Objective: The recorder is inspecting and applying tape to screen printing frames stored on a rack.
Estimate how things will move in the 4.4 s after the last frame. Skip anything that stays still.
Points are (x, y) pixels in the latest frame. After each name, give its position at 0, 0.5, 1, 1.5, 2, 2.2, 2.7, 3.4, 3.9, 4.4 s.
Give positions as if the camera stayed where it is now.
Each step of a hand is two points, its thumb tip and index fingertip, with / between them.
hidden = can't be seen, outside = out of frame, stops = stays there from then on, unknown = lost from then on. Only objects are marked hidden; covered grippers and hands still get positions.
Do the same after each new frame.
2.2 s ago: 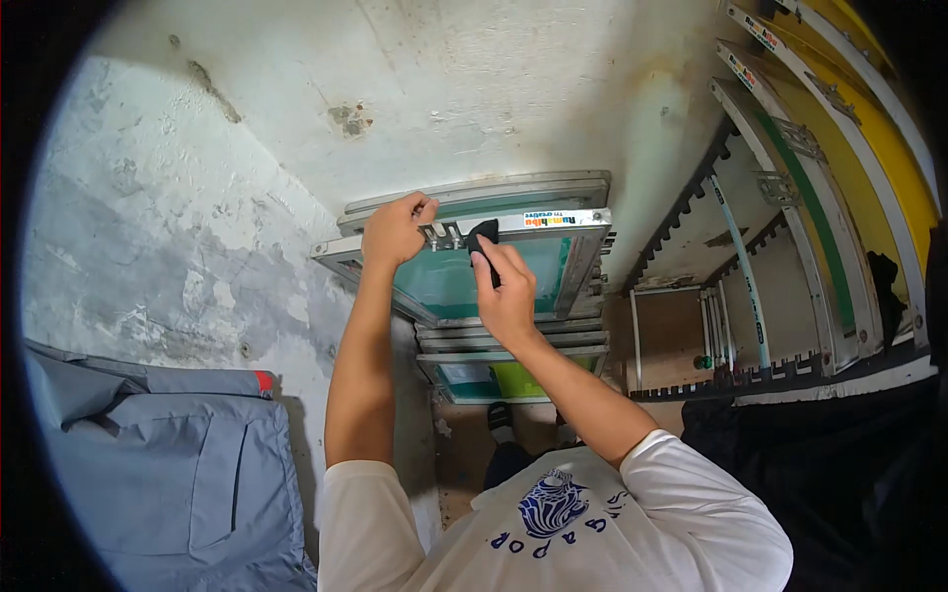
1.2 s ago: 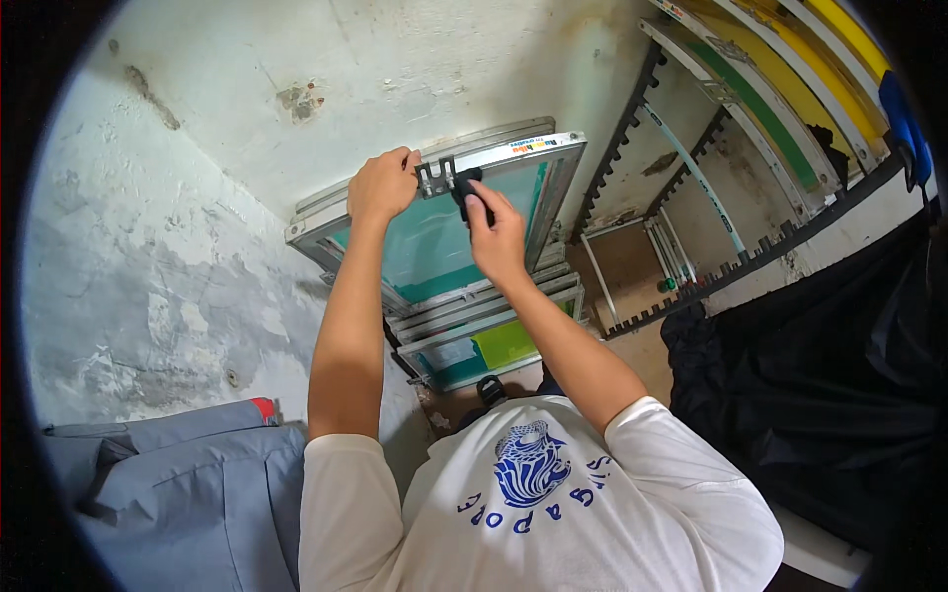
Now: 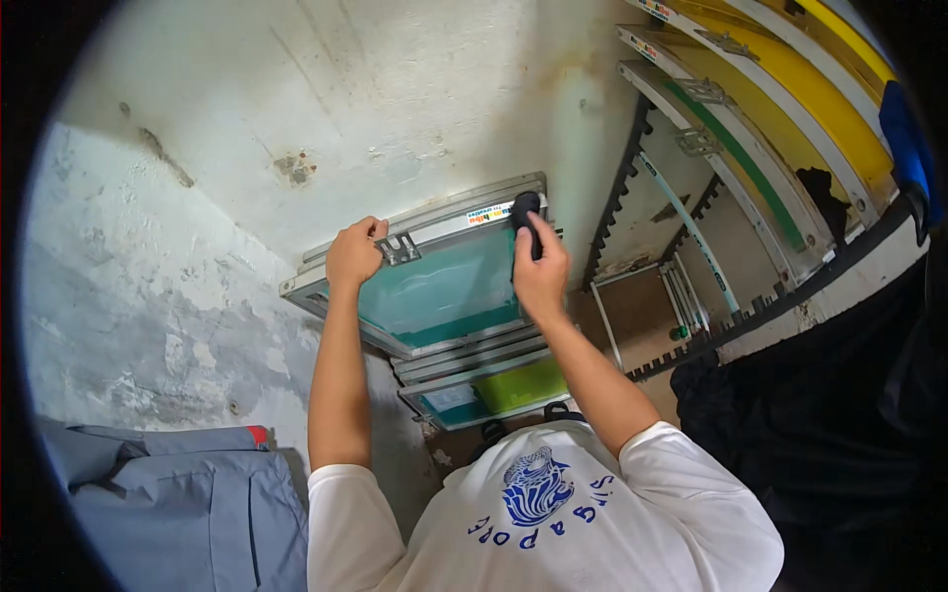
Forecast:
aluminium screen printing frame with teal mesh: (437, 289) (429, 300) (424, 300) (428, 290) (432, 283) (426, 290) (429, 289) (419, 298) (430, 293) (436, 296)
black cloth: (526, 218) (493, 263) (466, 277) (500, 260) (576, 201) (479, 204) (490, 206) (415, 238) (403, 243) (399, 253)
left hand: (385, 222)/(380, 232) (381, 234)/(374, 241) (381, 238)/(380, 244) (385, 238)/(388, 243) (390, 226)/(388, 241) (391, 228)/(389, 242) (392, 227)/(392, 240) (387, 228)/(393, 238) (390, 241)/(390, 241) (368, 255)/(370, 251)
right hand: (522, 232)/(529, 215) (497, 251)/(497, 236) (479, 257)/(467, 247) (513, 245)/(509, 231) (566, 213)/(563, 192) (487, 244)/(480, 216) (490, 250)/(482, 217) (454, 250)/(429, 233) (419, 244)/(405, 225) (432, 251)/(440, 230)

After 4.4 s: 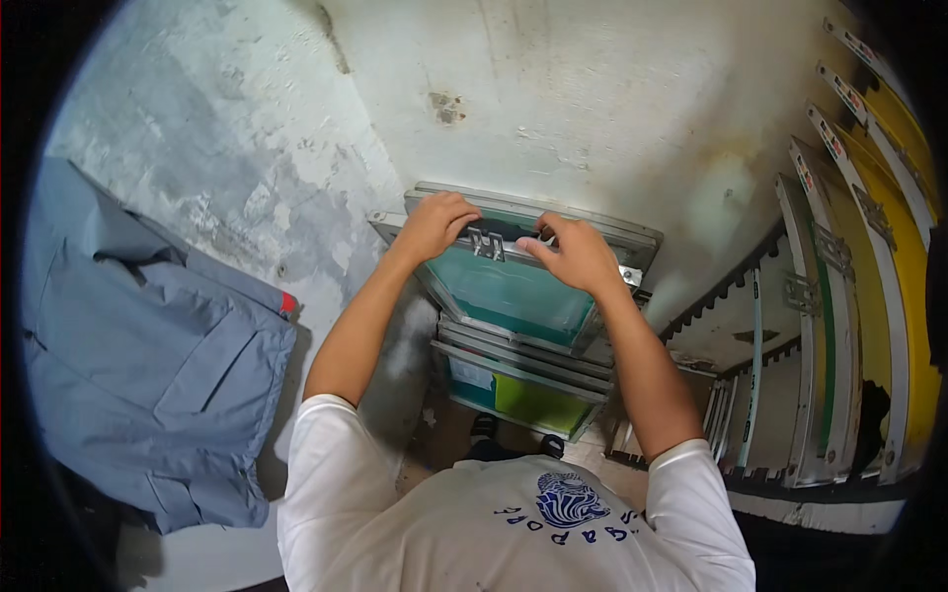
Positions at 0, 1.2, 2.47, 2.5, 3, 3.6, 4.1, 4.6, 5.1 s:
aluminium screen printing frame with teal mesh: (504, 286) (496, 290) (491, 282) (492, 282) (486, 281) (475, 272) (484, 276) (497, 277) (510, 279)
black cloth: (496, 231) (396, 224) (473, 234) (473, 235) (487, 228) (489, 209) (515, 220) (530, 224) (628, 246)
left hand: (469, 217)/(473, 214) (390, 232)/(396, 209) (466, 247)/(480, 223) (464, 245)/(481, 224) (488, 227)/(503, 209) (490, 205)/(492, 175) (495, 206)/(499, 188) (497, 204)/(496, 200) (494, 196)/(488, 193)
right hand: (522, 247)/(541, 232) (529, 235)/(547, 225) (562, 213)/(576, 215) (563, 213)/(577, 216) (564, 213)/(580, 218) (498, 213)/(505, 205) (509, 228)/(517, 212) (531, 231)/(541, 220) (626, 257)/(641, 235)

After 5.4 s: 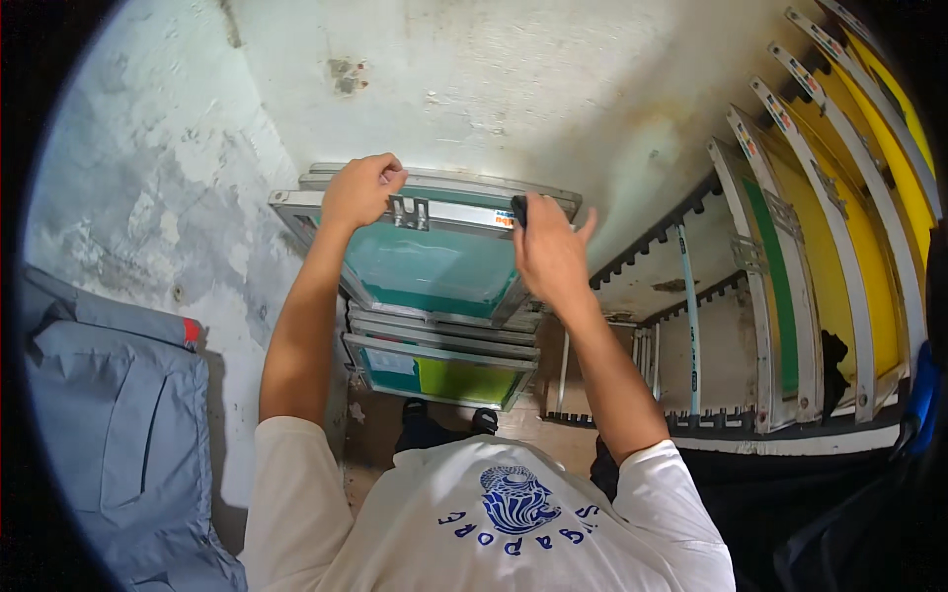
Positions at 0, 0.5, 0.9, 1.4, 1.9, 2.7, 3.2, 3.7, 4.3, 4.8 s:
black cloth: (520, 210) hidden hidden hidden (517, 226) (556, 238) (576, 270) (504, 246) (520, 258) (534, 266)
left hand: (404, 175)/(396, 174) (404, 179)/(396, 178) (411, 182)/(405, 183) (414, 186)/(408, 185) (417, 184)/(410, 184) (428, 183)/(413, 181) (415, 181)/(399, 180) (406, 177)/(395, 176) (398, 180)/(386, 181) (394, 185)/(382, 184)
right hand: (516, 228)/(527, 198) (511, 251)/(519, 212) (456, 246)/(475, 200) (531, 258)/(545, 217) (517, 252)/(528, 211) (548, 249)/(549, 220) (566, 275)/(584, 254) (505, 252)/(523, 239) (514, 262)/(531, 251) (541, 260)/(544, 260)

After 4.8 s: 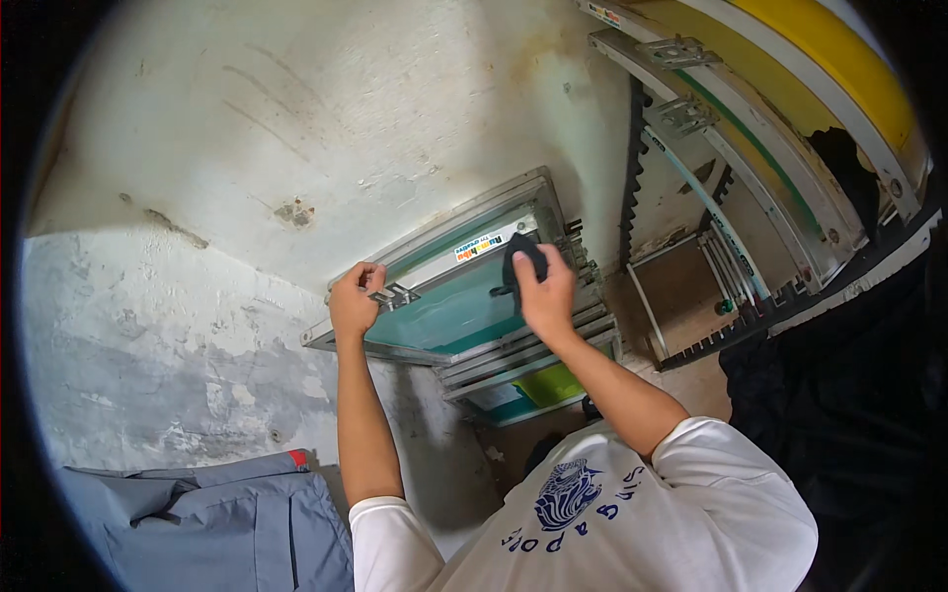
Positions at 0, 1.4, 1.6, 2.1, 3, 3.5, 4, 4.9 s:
black cloth: (521, 262) (534, 264) (530, 265) (530, 270) (513, 272) (502, 275) (547, 227) (426, 280)
left hand: (381, 269)/(375, 273) (396, 263)/(397, 268) (397, 262)/(399, 269) (397, 266)/(400, 275) (399, 264)/(401, 273) (401, 266)/(402, 275) (395, 267)/(393, 272) (395, 264)/(390, 269)
right hand: (521, 254)/(529, 251) (528, 241)/(525, 242) (523, 242)/(519, 246) (524, 245)/(520, 245) (507, 247)/(505, 248) (502, 249)/(504, 251) (500, 244)/(505, 219) (437, 293)/(415, 264)

